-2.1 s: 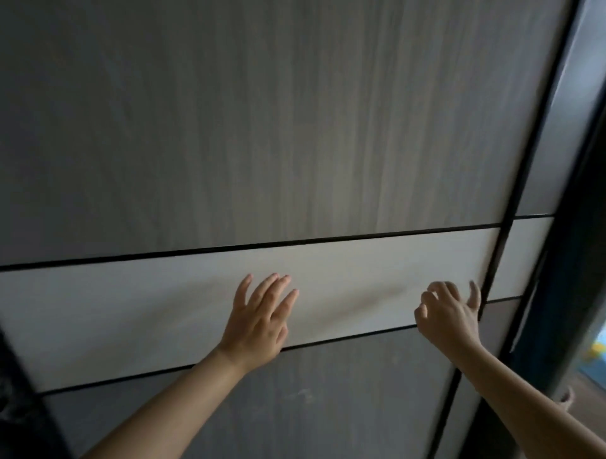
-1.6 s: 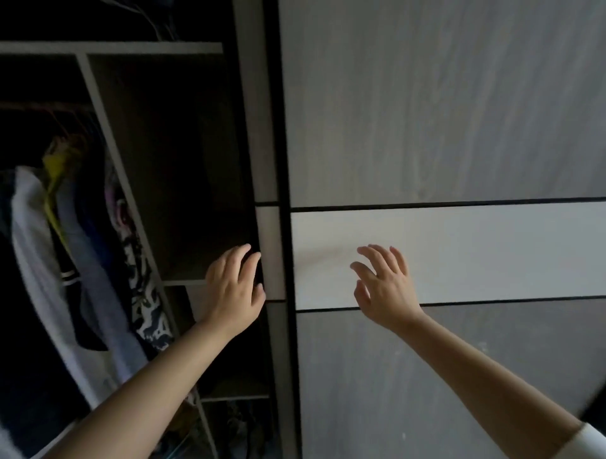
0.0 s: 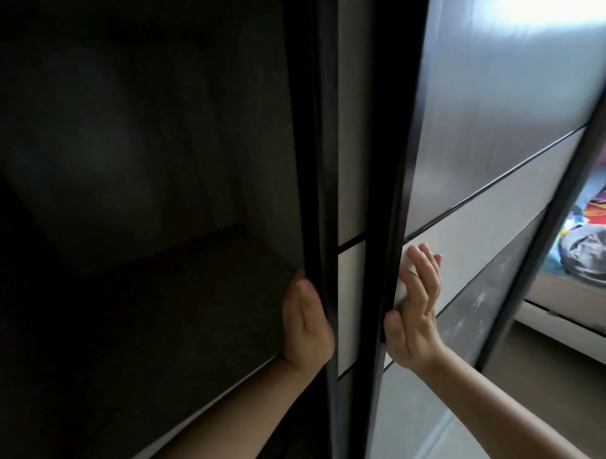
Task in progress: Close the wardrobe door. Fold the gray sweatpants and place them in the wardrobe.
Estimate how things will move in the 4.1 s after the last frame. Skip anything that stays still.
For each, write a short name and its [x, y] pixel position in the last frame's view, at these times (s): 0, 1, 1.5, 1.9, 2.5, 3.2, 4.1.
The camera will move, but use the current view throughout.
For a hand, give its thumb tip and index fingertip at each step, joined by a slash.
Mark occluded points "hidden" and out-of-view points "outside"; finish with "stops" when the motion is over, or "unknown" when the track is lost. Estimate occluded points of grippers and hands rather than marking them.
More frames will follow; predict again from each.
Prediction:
gray sliding wardrobe door with white stripe: [483, 222] [483, 221] [518, 220] [360, 203] [360, 203] hidden hidden
left hand: [293, 293]/[283, 270] [362, 250]/[366, 245] [373, 287]/[355, 262] [556, 342]/[548, 346] outside outside outside
right hand: [395, 289]/[410, 241] [398, 289]/[415, 248] [429, 280]/[432, 235] outside outside outside outside

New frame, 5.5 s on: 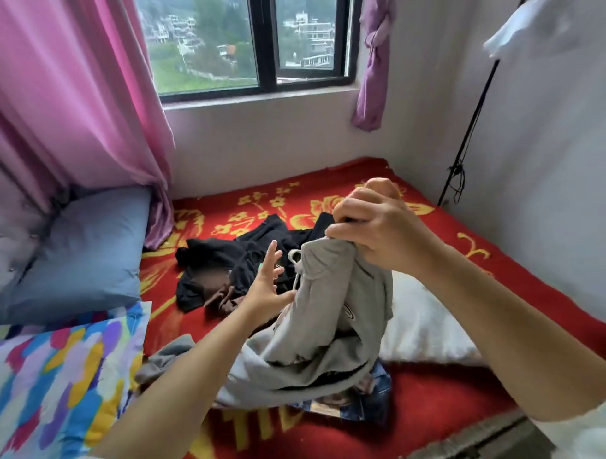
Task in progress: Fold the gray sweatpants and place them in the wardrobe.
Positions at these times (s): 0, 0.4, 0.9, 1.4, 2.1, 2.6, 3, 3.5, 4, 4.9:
gray sweatpants: [317, 331] [383, 301] [375, 268] [394, 297] [303, 179] [272, 220] [240, 280] [250, 294] [241, 308] [229, 325]
left hand: [300, 291]/[277, 238] [337, 286]/[330, 253] [337, 267]/[346, 214] [335, 326]/[335, 309] outside [131, 101]/[88, 87] [84, 181]/[23, 189] [120, 217]/[116, 220] [219, 254]/[192, 216] [171, 283]/[167, 233]
right hand: [350, 223]/[330, 235] [419, 134]/[404, 143] [433, 113]/[451, 83] [461, 154]/[470, 143] outside [319, 117]/[353, 105] [319, 193]/[326, 192] [293, 178]/[303, 183] [244, 200]/[236, 209] [255, 262]/[242, 221]

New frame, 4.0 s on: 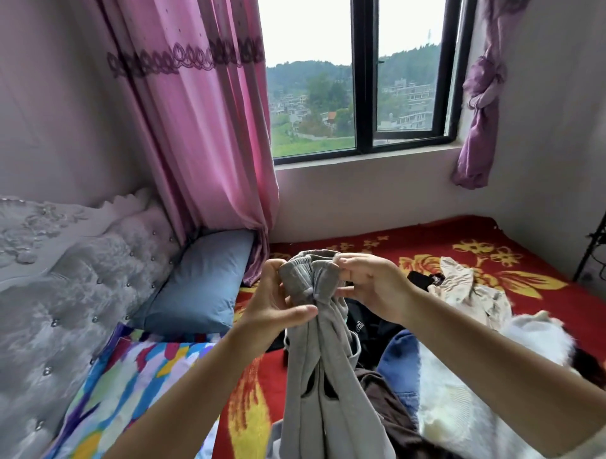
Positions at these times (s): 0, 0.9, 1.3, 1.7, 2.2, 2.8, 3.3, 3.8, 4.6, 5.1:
gray sweatpants: [322, 369] [311, 382] [286, 356] [242, 265] [165, 357] outside hidden outside [141, 214] outside
left hand: [313, 317]/[294, 278] [272, 336]/[274, 291] [245, 301]/[241, 280] [159, 144]/[158, 119] unknown
right hand: [339, 269]/[332, 278] [342, 327]/[332, 282] [280, 248]/[290, 238] [252, 64]/[272, 60] outside outside outside [257, 439]/[263, 381] [172, 122]/[180, 100] outside

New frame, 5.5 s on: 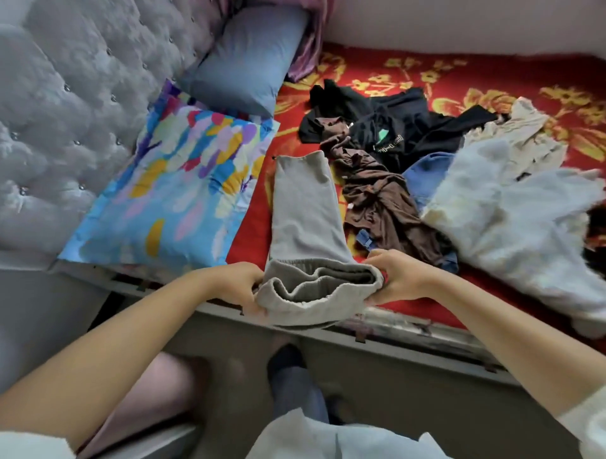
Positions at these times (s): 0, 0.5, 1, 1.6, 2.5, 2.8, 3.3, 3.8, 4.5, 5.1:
gray sweatpants: [311, 251] [287, 171] [294, 168] [299, 197] [294, 184] [290, 168] [295, 190] [289, 209] [143, 336] hidden
left hand: [263, 317]/[259, 306] [275, 179]/[276, 181] [275, 158]/[258, 153] [278, 247]/[271, 253] [267, 224]/[264, 233] [256, 173]/[252, 183] [278, 211]/[272, 210] [272, 229]/[274, 238] [128, 401]/[117, 399] unknown
right hand: [362, 305]/[358, 289] [329, 180]/[324, 163] [319, 155]/[330, 144] [334, 247]/[344, 248] [334, 196]/[333, 212] [326, 176]/[322, 180] [322, 204]/[337, 208] [312, 221]/[317, 238] [189, 297]/[184, 297] unknown

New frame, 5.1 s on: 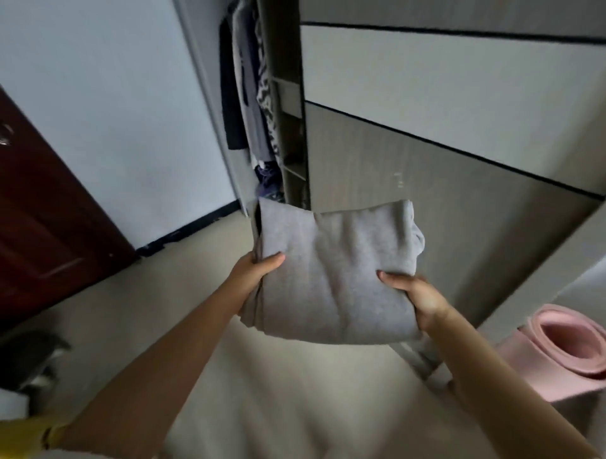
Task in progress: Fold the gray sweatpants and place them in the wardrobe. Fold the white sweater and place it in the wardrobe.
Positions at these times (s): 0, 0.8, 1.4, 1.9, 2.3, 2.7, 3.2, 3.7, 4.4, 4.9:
gray sweatpants: [333, 274] [228, 83] [247, 31] [288, 45] [292, 46] [310, 37] [303, 33] [290, 39] hidden hidden
left hand: [290, 255]/[283, 252] [207, 81]/[209, 86] [251, 34]/[251, 26] [288, 61]/[294, 53] [291, 75]/[301, 66] [310, 63]/[319, 58] [307, 60]/[317, 57] [283, 90]/[290, 91] [296, 183]/[312, 188] [458, 375]/[480, 391]
right hand: [371, 280]/[372, 272] [250, 85]/[258, 86] [266, 38]/[275, 26] [312, 67]/[333, 61] [304, 80]/[317, 69] [326, 67]/[335, 61] [320, 75]/[331, 63] [280, 103]/[287, 104] [239, 233]/[260, 239] outside

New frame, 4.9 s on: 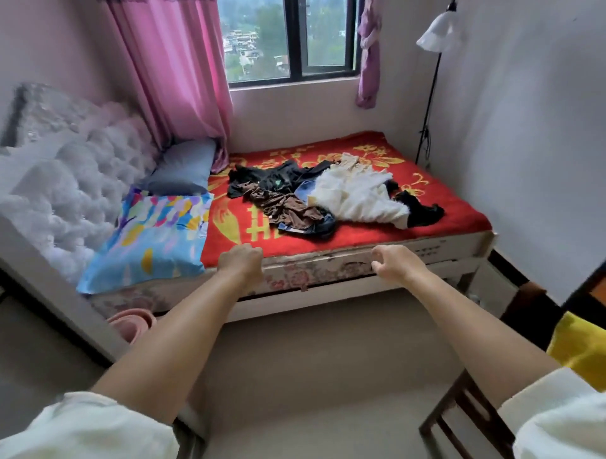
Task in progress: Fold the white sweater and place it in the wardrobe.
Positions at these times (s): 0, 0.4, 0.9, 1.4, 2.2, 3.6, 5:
fluffy white sweater: [358, 196] [358, 196] [358, 196] [358, 196] [352, 191] [330, 158] [373, 159]
left hand: [261, 261]/[257, 258] [298, 188]/[295, 190] [302, 170]/[298, 172] [318, 179]/[314, 182] [324, 195]/[328, 204] [295, 154]/[294, 165] [340, 162]/[338, 158]
right hand: [373, 260]/[371, 252] [386, 194]/[385, 192] [372, 173]/[371, 176] [353, 176]/[352, 179] [346, 193]/[342, 197] [325, 126]/[331, 133] [391, 108]/[395, 115]

